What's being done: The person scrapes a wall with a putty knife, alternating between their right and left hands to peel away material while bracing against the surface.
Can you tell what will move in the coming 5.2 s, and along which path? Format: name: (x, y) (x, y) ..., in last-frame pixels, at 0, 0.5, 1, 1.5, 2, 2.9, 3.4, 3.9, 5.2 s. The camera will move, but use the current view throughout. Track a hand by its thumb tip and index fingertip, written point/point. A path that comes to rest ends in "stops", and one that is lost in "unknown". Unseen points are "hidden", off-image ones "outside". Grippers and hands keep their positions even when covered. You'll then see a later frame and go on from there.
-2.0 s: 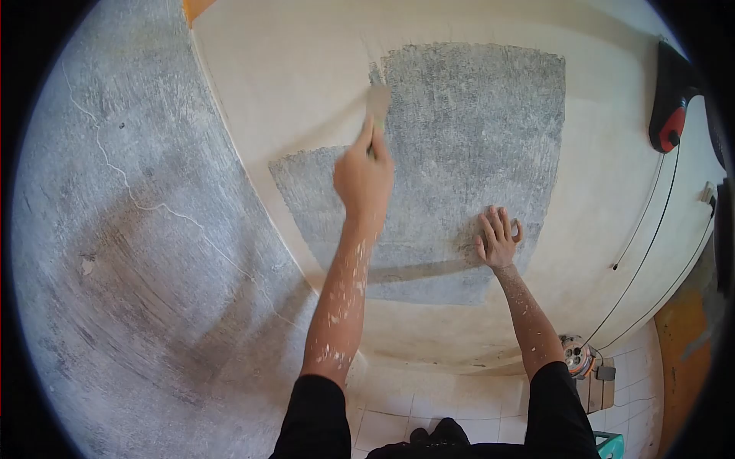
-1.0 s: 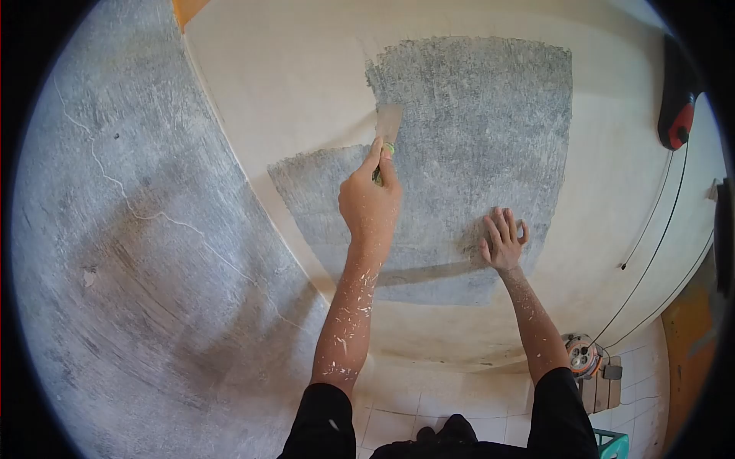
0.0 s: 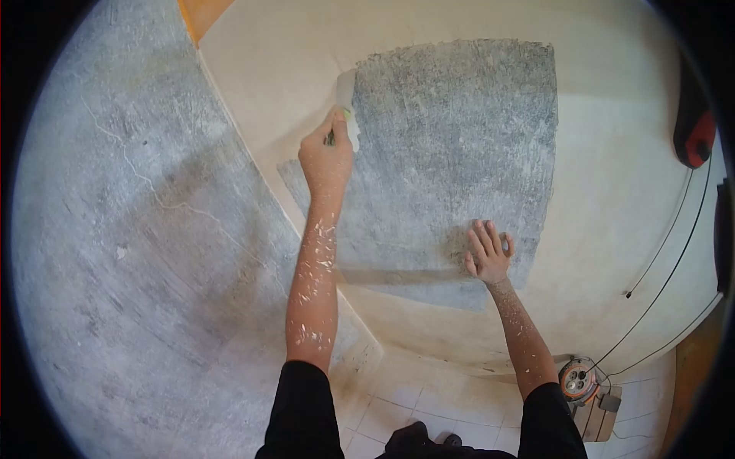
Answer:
putty knife with green-yellow handle: (342, 107) (342, 104) (342, 104) (339, 101) (339, 104) (338, 96) (373, 297) (349, 253) (346, 184)
left hand: (341, 119)/(338, 117) (340, 111)/(337, 111) (337, 114)/(334, 111) (338, 113)/(336, 110) (339, 113)/(339, 106) (336, 106)/(336, 98) (367, 305)/(373, 310) (347, 259)/(357, 266) (335, 188)/(336, 206)

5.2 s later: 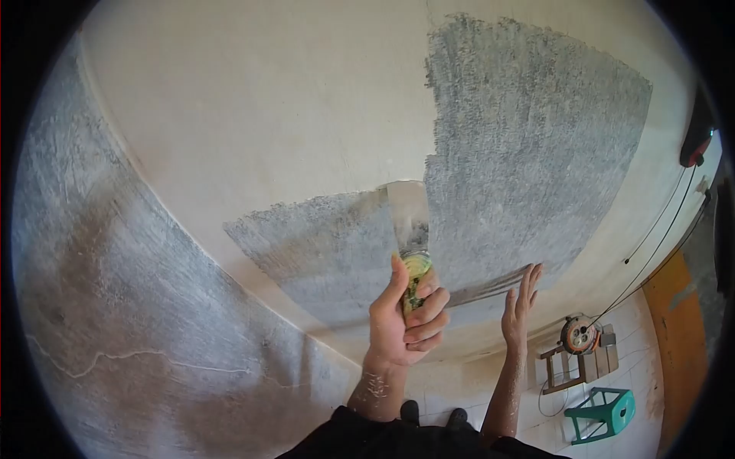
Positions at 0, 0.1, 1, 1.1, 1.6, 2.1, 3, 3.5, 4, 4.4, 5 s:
putty knife with green-yellow handle: (413, 251) (408, 256) (389, 264) (387, 256) (364, 252) (360, 255) (374, 264) (378, 259) (392, 258) (401, 222) (424, 235)
left hand: (386, 260)/(415, 297) (386, 261)/(413, 296) (368, 269)/(391, 302) (367, 259)/(392, 296) (347, 266)/(371, 298) (338, 263)/(363, 296) (354, 267)/(382, 300) (356, 264)/(384, 297) (368, 262)/(397, 294) (372, 227)/(410, 266) (397, 245)/(433, 281)

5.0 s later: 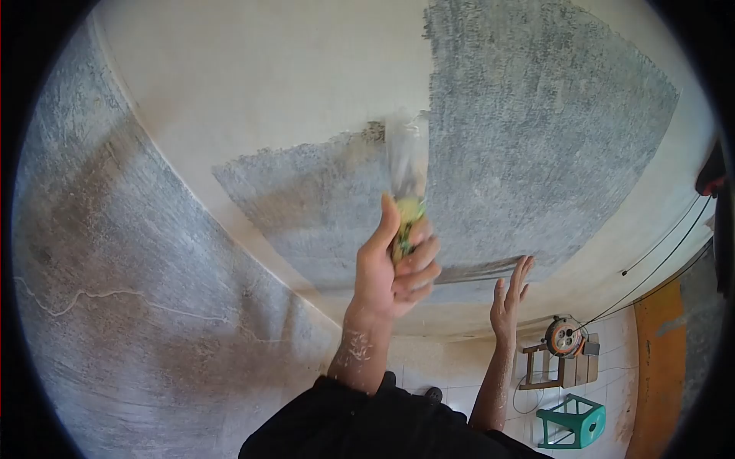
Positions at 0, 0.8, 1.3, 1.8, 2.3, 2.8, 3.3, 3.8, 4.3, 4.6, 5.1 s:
putty knife with green-yellow handle: (408, 195) (402, 200) (393, 199) (390, 210) (379, 132) (386, 125) (402, 195) (400, 167) (385, 177) (412, 194) (415, 119)
left hand: (378, 201)/(411, 245) (376, 206)/(404, 246) (367, 205)/(391, 250) (369, 212)/(390, 255) (354, 138)/(384, 184) (357, 135)/(393, 177) (375, 196)/(404, 241) (369, 168)/(400, 218) (356, 183)/(388, 226) (387, 194)/(408, 240) (383, 135)/(420, 179)

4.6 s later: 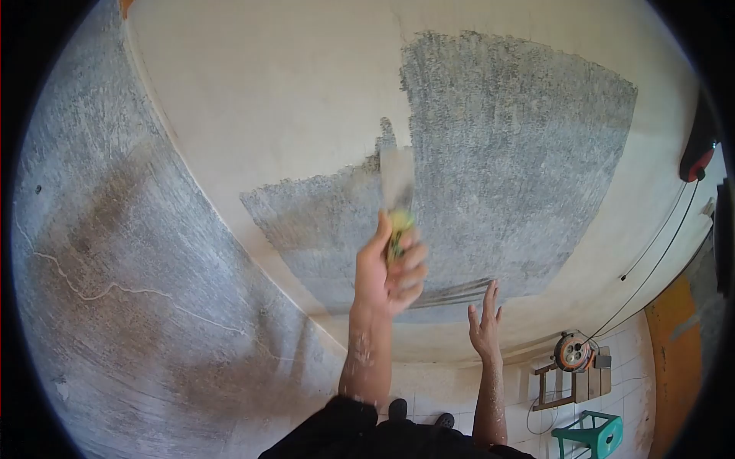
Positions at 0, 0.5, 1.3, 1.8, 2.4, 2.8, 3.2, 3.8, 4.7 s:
putty knife with green-yellow handle: (400, 210) (395, 153) (412, 212) (415, 211) (394, 136) (384, 108) (408, 199) (407, 156) (408, 281)
left hand: (382, 212)/(398, 245) (375, 166)/(400, 195) (393, 214)/(414, 243) (397, 215)/(416, 244) (369, 145)/(396, 173) (358, 113)/(387, 145) (385, 194)/(403, 223) (387, 160)/(409, 191) (393, 281)/(422, 297)

